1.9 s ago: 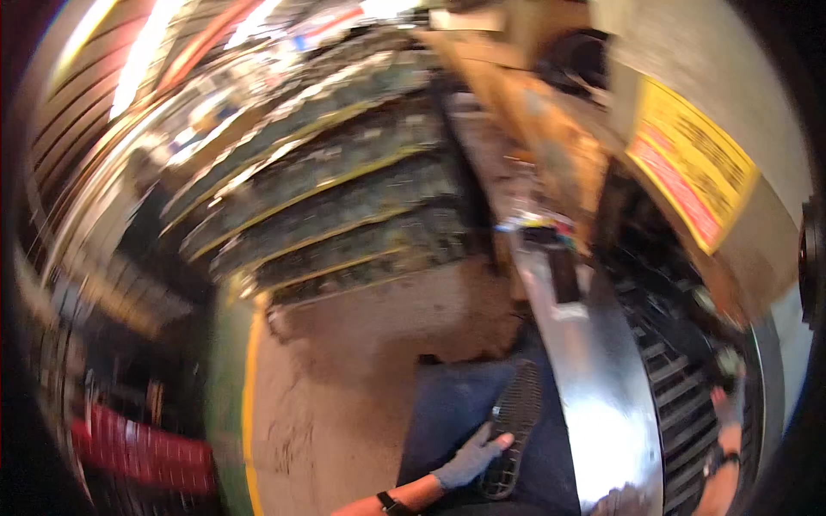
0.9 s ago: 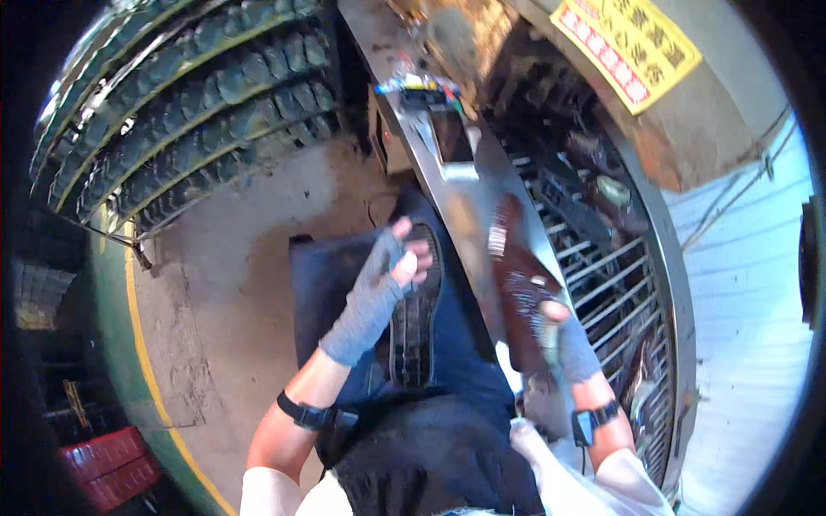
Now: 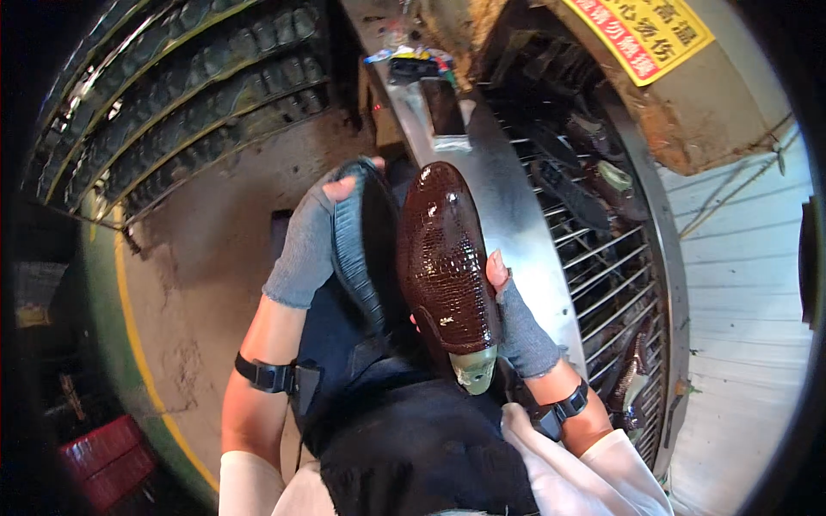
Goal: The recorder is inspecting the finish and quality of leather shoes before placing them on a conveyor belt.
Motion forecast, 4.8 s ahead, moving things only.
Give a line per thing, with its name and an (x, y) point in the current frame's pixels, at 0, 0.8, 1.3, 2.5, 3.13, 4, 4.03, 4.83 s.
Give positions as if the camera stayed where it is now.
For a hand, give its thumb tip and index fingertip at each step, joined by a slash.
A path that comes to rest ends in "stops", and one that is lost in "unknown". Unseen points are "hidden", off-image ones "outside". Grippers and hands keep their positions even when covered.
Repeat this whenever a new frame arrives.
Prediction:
black rubber sole: (368, 252) (382, 278) (376, 307) (386, 286) (401, 362) (385, 355) (386, 379) (398, 292)
glossy brown leather shoe on last: (448, 271) (393, 288) (388, 322) (429, 285) (445, 360) (431, 301) (427, 317) (368, 321)
left hand: (358, 183)/(386, 180) (325, 190)/(383, 167) (388, 338)/(370, 220) (369, 267)/(389, 249) (381, 296)/(402, 323) (352, 298)/(369, 261) (344, 284)/(356, 244) (283, 260)/(367, 249)
right hand: (493, 249)/(430, 266) (433, 269)/(386, 288) (426, 305)/(386, 330) (415, 330)/(415, 257) (438, 414)/(439, 331) (475, 210)/(385, 253) (482, 236)/(382, 261) (407, 331)/(408, 316)

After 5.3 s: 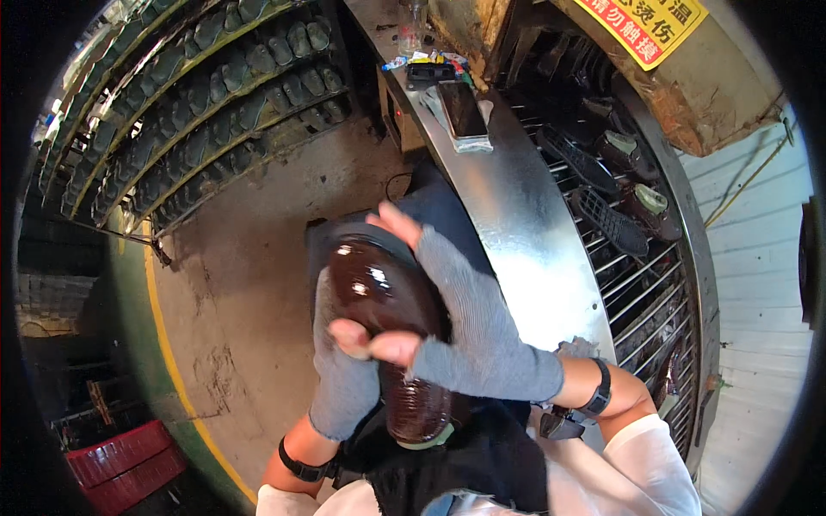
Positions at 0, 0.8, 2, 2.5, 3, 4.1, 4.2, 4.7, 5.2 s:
black rubber sole: (400, 271) (389, 320) hidden hidden hidden hidden hidden hidden hidden
glossy brown leather shoe on last: (394, 329) (429, 318) (680, 344) (680, 344) hidden hidden hidden hidden hidden
black rubber sole: (609, 221) (609, 221) (609, 221) (460, 276) (420, 285) (426, 311) (426, 311) (419, 293) (379, 270)
glossy brown leather shoe on last: (650, 210) (650, 210) (650, 210) (650, 210) (659, 241) (557, 270) (477, 271) (472, 285) (429, 285)
left hand: (339, 323)/(363, 255) (370, 203)/(400, 198) (411, 283)/(418, 283) (414, 265)/(426, 263) (415, 293)/(422, 293) (413, 241)/(412, 211) (417, 229)/(409, 190) (432, 210)/(410, 182) (326, 186)/(379, 166)
right hand: (390, 340)/(398, 220) (470, 298)/(431, 298) (611, 281)/(634, 242) (526, 284)/(513, 225) (640, 250)/(649, 221) (582, 296)/(555, 275) (532, 326)/(507, 272) (506, 281)/(465, 292) (474, 264)/(424, 276)

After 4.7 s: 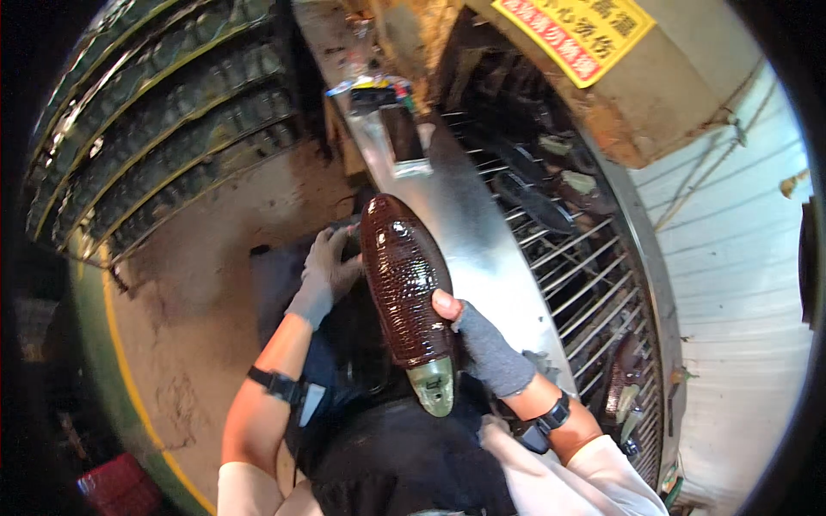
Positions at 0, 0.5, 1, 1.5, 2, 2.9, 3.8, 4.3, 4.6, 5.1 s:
black rubber sole: (365, 310) (323, 288) (353, 306) (349, 325) (294, 284) (354, 326) (412, 430) (356, 398) (394, 296) (346, 280)
glossy brown leather shoe on last: (408, 297) (368, 299) (353, 314) (353, 337) (301, 347) (384, 326) (427, 415) (377, 345) (344, 303) (330, 335)
left hand: (372, 229)/(351, 203) (271, 210)/(319, 190) (275, 226)/(332, 203) (358, 344)/(329, 248) (248, 397)/(196, 262) (339, 327)/(347, 296) (378, 369)/(401, 374) (281, 308)/(321, 312) (294, 251)/(345, 253) (261, 321)/(321, 284)
right hand: (440, 291)/(405, 304) (410, 278)/(366, 292) (394, 291)/(360, 303) (397, 321)/(361, 327) (415, 322)/(380, 327) (382, 372)/(383, 302) (432, 455)/(405, 371) (410, 270)/(350, 306) (344, 478)/(339, 416) (340, 355)/(370, 268)

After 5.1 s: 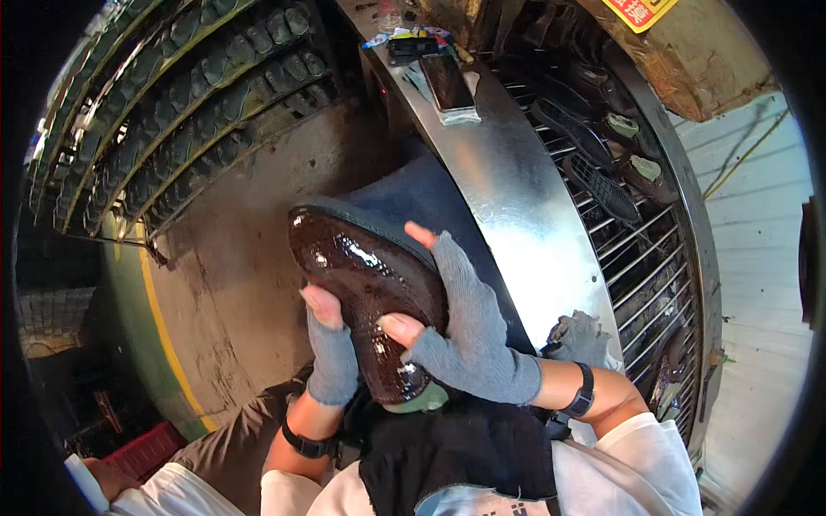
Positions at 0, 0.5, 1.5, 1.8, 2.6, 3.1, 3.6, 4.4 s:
black rubber sole: (394, 239) (385, 261) (366, 246) (367, 223) (390, 207) (519, 215) hidden hidden
glossy brown leather shoe on last: (377, 303) (389, 301) (394, 238) (396, 221) (359, 237) (562, 224) (679, 318) hidden
black rubber sole: (601, 188) (601, 188) (601, 188) (601, 188) (601, 188) (601, 188) (601, 188) (428, 261)
glossy brown leather shoe on last: (648, 177) (648, 177) (648, 177) (648, 177) (648, 177) (648, 177) (648, 177) (660, 204)
left hand: (296, 288)/(366, 244) (358, 304)/(348, 249) (354, 212)/(340, 184) (361, 252)/(390, 241) (283, 259)/(359, 208) (421, 226)/(439, 208) (408, 258)/(414, 255) (407, 268)/(402, 254)
right hand: (387, 325)/(423, 225) (392, 311)/(406, 206) (416, 248)/(394, 242) (419, 235)/(401, 232) (432, 255)/(418, 207) (579, 229)/(548, 221) (621, 275)/(643, 240) (670, 194)/(656, 211)

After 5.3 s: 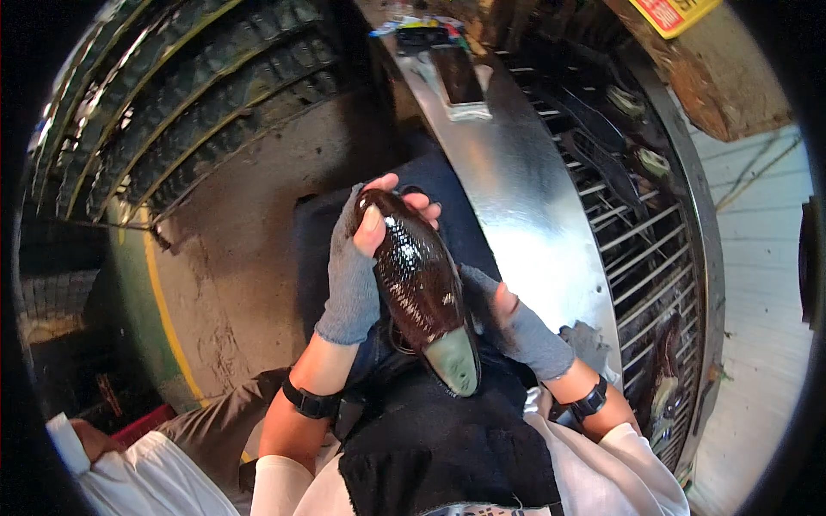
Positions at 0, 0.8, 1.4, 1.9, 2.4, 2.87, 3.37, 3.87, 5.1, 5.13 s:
black rubber sole: (404, 333) (381, 259) (409, 267) (402, 286) (339, 249) (413, 278) (390, 290) (410, 364) (399, 245) (410, 258)
glossy brown leather shoe on last: (419, 286) (426, 272) (403, 277) (390, 298) (331, 315) (442, 282) (394, 295) (426, 360) (344, 291) (346, 291)
left hand: (370, 200)/(392, 174) (345, 174)/(383, 147) (334, 179)/(398, 163) (408, 302)/(386, 201) (291, 349)/(243, 236) (416, 262)/(413, 214) (371, 294)/(385, 259) (383, 300)/(404, 326) (302, 249)/(361, 233) (302, 252)/(363, 235)
right hand: (476, 284)/(444, 263) (470, 244)/(415, 265) (452, 248)/(411, 260) (442, 275)/(407, 282) (449, 280)/(406, 292) (461, 304)/(450, 239) (407, 337)/(414, 270) (447, 406)/(438, 316) (372, 344)/(373, 276) (376, 323)/(389, 241)

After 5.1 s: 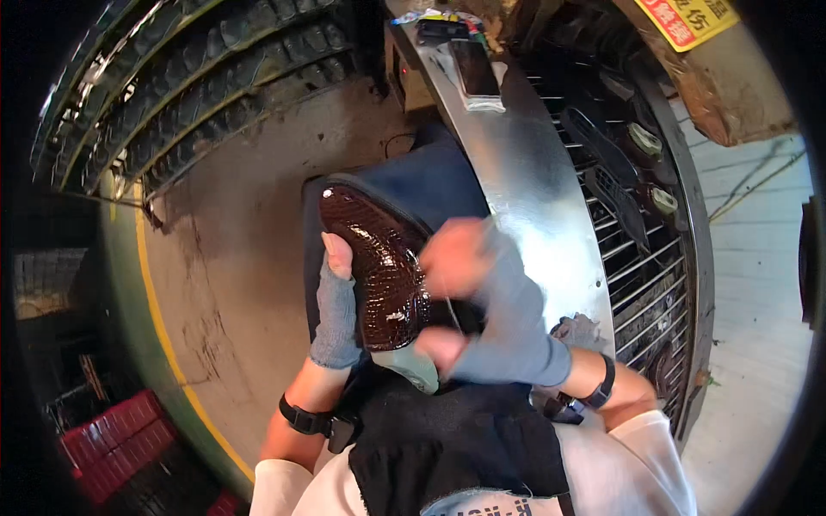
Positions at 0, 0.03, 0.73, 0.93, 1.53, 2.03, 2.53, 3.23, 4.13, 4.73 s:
black rubber sole: (419, 239) (429, 253) (400, 254) (376, 274) (379, 250) (379, 199) (638, 311) hidden hidden hidden
glossy brown leather shoe on last: (381, 284) (384, 285) (406, 283) (416, 271) (396, 231) (417, 205) (658, 314) (655, 333) stops
black rubber sole: (617, 206) (617, 206) (617, 206) (617, 206) (617, 206) (617, 206) (617, 206) (573, 223) (432, 240) (438, 250)
glossy brown leather shoe on last: (662, 204) (662, 204) (662, 204) (662, 204) (662, 204) (662, 204) (662, 204) (662, 204) (659, 253) (440, 300)
left hand: (323, 236)/(382, 224) (324, 239)/(384, 225) (376, 287)/(362, 220) (332, 180)/(382, 158) (389, 176)/(360, 134) (372, 220)/(388, 210) (410, 243)/(423, 243) (429, 231)/(442, 235) (415, 248)/(416, 231) (361, 201)/(408, 177)
right hand: (408, 340)/(416, 270) (411, 319)/(429, 235) (421, 289)/(421, 209) (433, 239)/(387, 228) (429, 239)/(408, 230) (431, 205)/(409, 210) (658, 309)/(660, 304) (564, 263)/(567, 216) (666, 257)/(662, 249) (472, 278)/(423, 277)

